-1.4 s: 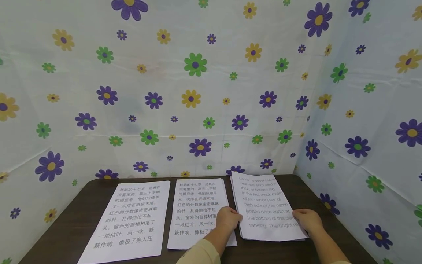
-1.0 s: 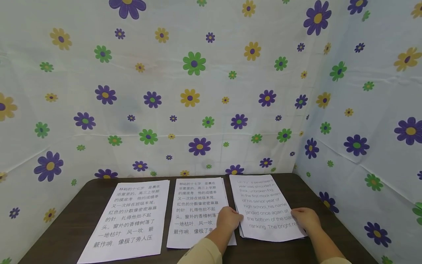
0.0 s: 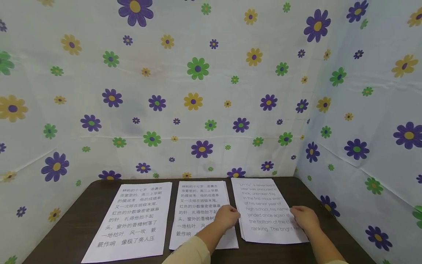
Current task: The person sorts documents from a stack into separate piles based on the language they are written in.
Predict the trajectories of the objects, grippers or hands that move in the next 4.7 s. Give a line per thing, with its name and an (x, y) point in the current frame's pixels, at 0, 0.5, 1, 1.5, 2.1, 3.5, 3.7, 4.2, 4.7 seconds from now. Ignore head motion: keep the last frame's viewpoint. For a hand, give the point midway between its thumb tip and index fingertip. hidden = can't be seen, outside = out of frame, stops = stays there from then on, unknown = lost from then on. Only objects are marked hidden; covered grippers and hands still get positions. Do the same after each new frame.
white sheet with Chinese text: (203, 212) (203, 212) (203, 212) (203, 212) (203, 213) (202, 204) (200, 204) (189, 205) (172, 203)
left hand: (238, 217) (206, 210) (175, 210) (172, 215) (176, 216) (174, 211) (172, 211) (159, 211) (140, 212)
right hand: (295, 211) (268, 206) (240, 210) (231, 218) (231, 219) (231, 217) (230, 215) (217, 213) (201, 212)

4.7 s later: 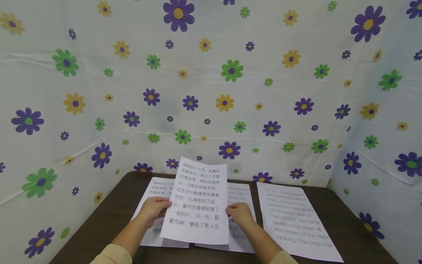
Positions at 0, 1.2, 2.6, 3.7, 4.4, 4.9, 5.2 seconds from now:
white sheet with Chinese text: (198, 200) (166, 205) (166, 209) stops
left hand: (169, 204) (136, 208) (133, 215) (158, 205) (194, 207) (203, 215) (204, 216)
right hand: (226, 212) (193, 216) (191, 220) (199, 214) (231, 209) (251, 212) (256, 217)

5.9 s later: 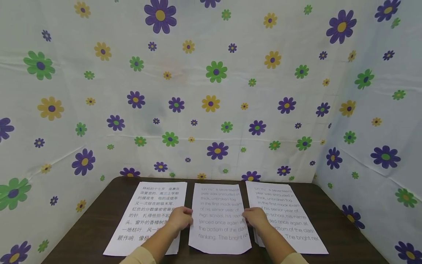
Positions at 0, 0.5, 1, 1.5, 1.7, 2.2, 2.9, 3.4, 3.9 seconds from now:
white sheet with English text: (218, 216) (218, 215) (223, 206) (234, 201) (244, 200) (265, 203) (282, 211) (281, 213) (279, 215)
left hand: (192, 219) (191, 219) (193, 211) (205, 205) (215, 203) (236, 206) (252, 214) (253, 217) unknown
right hand: (245, 216) (247, 219) (251, 209) (264, 205) (274, 204) (295, 209) (315, 217) (314, 222) (312, 222)

